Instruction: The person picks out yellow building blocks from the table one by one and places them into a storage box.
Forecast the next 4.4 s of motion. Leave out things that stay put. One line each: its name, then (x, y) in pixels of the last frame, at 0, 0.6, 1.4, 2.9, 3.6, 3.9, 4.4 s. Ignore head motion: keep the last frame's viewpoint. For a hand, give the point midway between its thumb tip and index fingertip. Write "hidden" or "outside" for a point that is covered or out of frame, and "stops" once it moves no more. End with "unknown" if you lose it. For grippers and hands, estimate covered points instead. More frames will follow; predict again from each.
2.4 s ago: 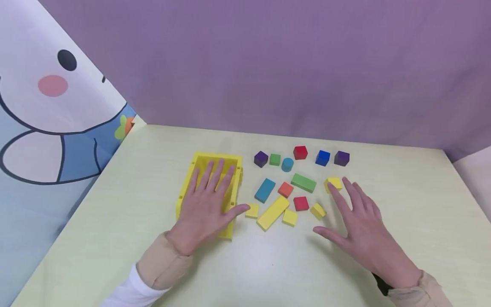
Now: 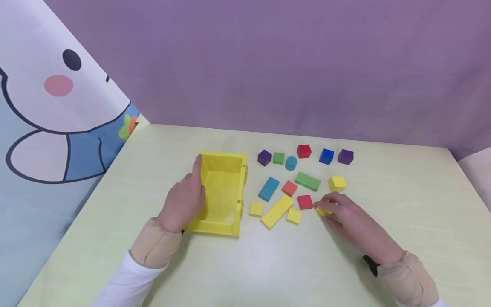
small yellow square block: (324, 211) (314, 198) (280, 186) (220, 193) hidden hidden hidden
right hand: (318, 216) (309, 203) (273, 192) (217, 198) (215, 210) stops

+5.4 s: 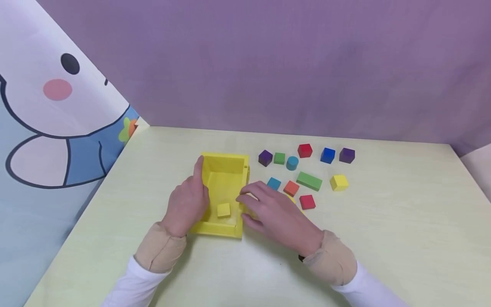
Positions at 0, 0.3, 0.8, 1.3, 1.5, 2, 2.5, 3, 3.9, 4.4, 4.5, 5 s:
small yellow square block: (259, 209) (259, 209) (259, 209) (258, 212) (257, 212) (257, 207) (259, 196) (243, 190) (223, 194) (220, 196) stops
right hand: (238, 209) (249, 211) (253, 212) (251, 219) (250, 219) (253, 212) (252, 200) (238, 195) (216, 198) (214, 200) stops

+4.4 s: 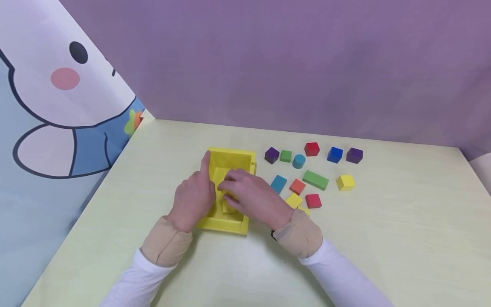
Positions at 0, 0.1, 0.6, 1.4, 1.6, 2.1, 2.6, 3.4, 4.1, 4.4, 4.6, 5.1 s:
long yellow rectangular block: (292, 203) (292, 203) (292, 203) (292, 203) (292, 203) (292, 203) (292, 203) (292, 203) (286, 215) stops
right hand: (220, 196) (219, 196) (218, 196) (218, 194) (218, 194) (222, 195) (242, 196) (274, 209) (279, 223) stops

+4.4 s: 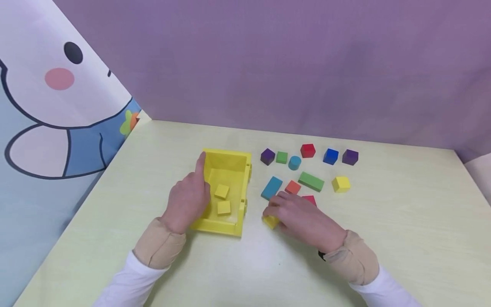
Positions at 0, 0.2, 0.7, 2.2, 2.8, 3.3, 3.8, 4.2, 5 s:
long yellow rectangular block: (275, 217) (275, 217) (275, 218) (267, 203) (253, 186) (238, 175) (226, 171) (217, 168) (219, 170)
right hand: (271, 224) (269, 225) (270, 224) (256, 203) (242, 188) (229, 179) (217, 174) (207, 170) (211, 172)

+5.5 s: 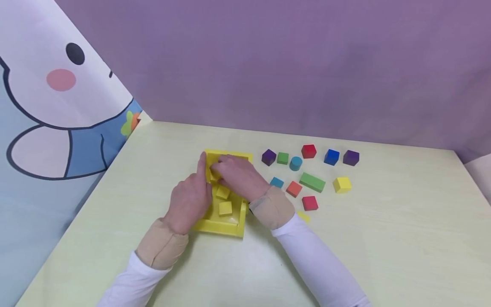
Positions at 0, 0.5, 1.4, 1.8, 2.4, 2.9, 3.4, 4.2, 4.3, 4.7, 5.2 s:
long yellow rectangular block: (217, 175) (217, 180) (227, 179) stops
small yellow square block: (304, 217) (304, 217) (304, 217) (304, 217) (304, 217) (304, 217) (302, 220) (294, 204) (293, 203) (278, 198) (260, 196)
right hand: (214, 179) (217, 177) (227, 181) (242, 188) (277, 202) (291, 224) (293, 224) (284, 211) (283, 210) (269, 205) (250, 202)

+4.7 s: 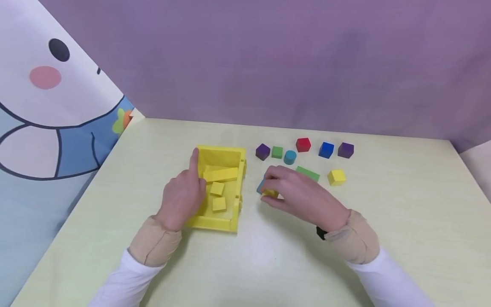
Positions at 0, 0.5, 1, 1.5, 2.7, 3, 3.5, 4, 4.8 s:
small yellow square block: (270, 193) (252, 191) (236, 190) (229, 187) (225, 189) (226, 189) stops
right hand: (262, 201) (243, 198) (227, 198) (221, 194) (216, 191) (215, 191) (215, 192) (215, 184) (260, 171)

